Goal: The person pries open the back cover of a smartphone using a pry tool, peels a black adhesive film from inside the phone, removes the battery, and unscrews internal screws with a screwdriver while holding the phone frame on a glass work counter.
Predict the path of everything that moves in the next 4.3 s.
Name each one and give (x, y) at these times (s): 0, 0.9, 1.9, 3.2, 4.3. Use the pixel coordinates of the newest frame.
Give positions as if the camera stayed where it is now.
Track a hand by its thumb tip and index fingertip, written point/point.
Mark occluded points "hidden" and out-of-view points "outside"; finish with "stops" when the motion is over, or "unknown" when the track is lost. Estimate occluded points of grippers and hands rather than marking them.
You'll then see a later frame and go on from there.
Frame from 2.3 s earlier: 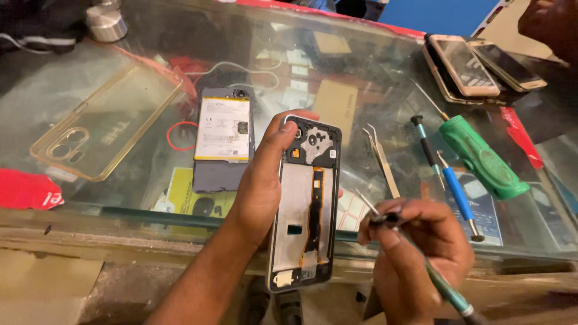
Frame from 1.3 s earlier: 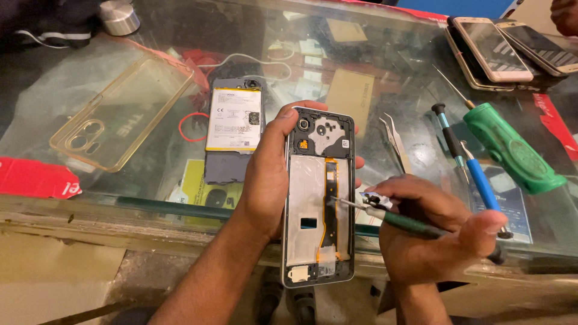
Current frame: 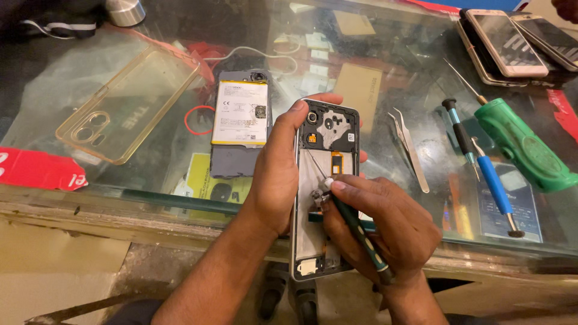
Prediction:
opened smartphone frame: (323, 188) (321, 187) (320, 191) (326, 201) (326, 205)
dark green precision screwdriver with white collar: (352, 221) (347, 222) (356, 225) (430, 187) (455, 116)
crumpled black adhesive film: (321, 195) (317, 187) (324, 191) (412, 157) (425, 101)
left hand: (296, 104)/(339, 97) (301, 104)/(340, 104) (292, 106)/(345, 108) (311, 112)/(368, 121) (324, 118)/(376, 134)
right hand: (330, 199)/(339, 181) (326, 183)/(335, 179) (328, 190)/(345, 189) (419, 170)/(425, 167) (454, 104)/(453, 112)

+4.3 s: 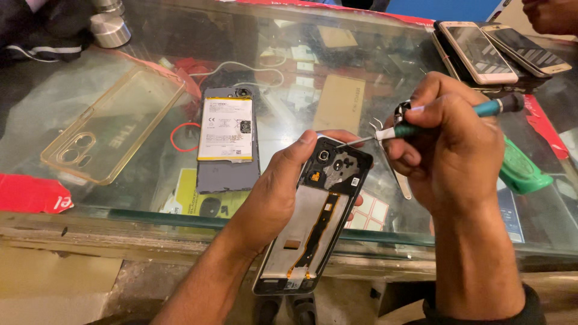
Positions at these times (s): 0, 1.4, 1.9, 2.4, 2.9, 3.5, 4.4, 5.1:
dark green precision screwdriver with white collar: (432, 124) (436, 140) (406, 108) (392, 108) (472, 141) (443, 202) (409, 206) (447, 144)
crumpled black adhesive film: (403, 110) (398, 124) (385, 96) (371, 99) (461, 115) (423, 177) (383, 186) (406, 139)
left hand: (307, 130)/(358, 143) (308, 127)/(359, 139) (316, 133)/(366, 149) (316, 137)/(367, 158) (300, 125)/(354, 134) (291, 122)/(345, 130) (290, 123)/(340, 128) (305, 133)/(358, 145)
right hand: (430, 113)/(429, 121) (425, 127)/(421, 135) (405, 94)/(407, 100) (391, 93)/(388, 96) (481, 128)/(456, 124) (425, 193)/(427, 177) (388, 186)/(397, 179) (431, 137)/(433, 150)

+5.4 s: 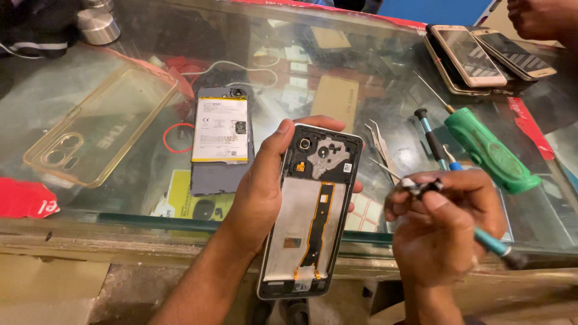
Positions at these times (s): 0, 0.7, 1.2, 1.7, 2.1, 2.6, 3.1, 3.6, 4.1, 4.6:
opened smartphone frame: (310, 211) (312, 205) (309, 200) (311, 197) (313, 197) (314, 201) (313, 202) (311, 204) stops
dark green precision screwdriver with white collar: (450, 215) (388, 224) (368, 221) (364, 222) (383, 210) (429, 211) (403, 214) (401, 219) (389, 221) (387, 227)
crumpled black adhesive film: (428, 188) (360, 204) (337, 204) (329, 199) (336, 184) (394, 187) (371, 195) (366, 200) (355, 205) (354, 210)
left hand: (284, 121)/(340, 125) (264, 115)/(311, 111) (259, 112)/(305, 109) (257, 110)/(304, 106) (261, 110)/(308, 107) (269, 112)/(317, 108) (303, 152)/(315, 107) (309, 172)/(322, 114) (313, 168)/(321, 113) (292, 141)/(321, 115)
right hand: (443, 196)/(434, 189) (365, 202)/(379, 191) (346, 202)/(350, 188) (341, 196)/(336, 179) (354, 181)/(347, 164) (398, 189)/(398, 178) (371, 195)/(379, 187) (370, 200)/(380, 186) (363, 201)/(371, 187) (363, 205)/(365, 189)

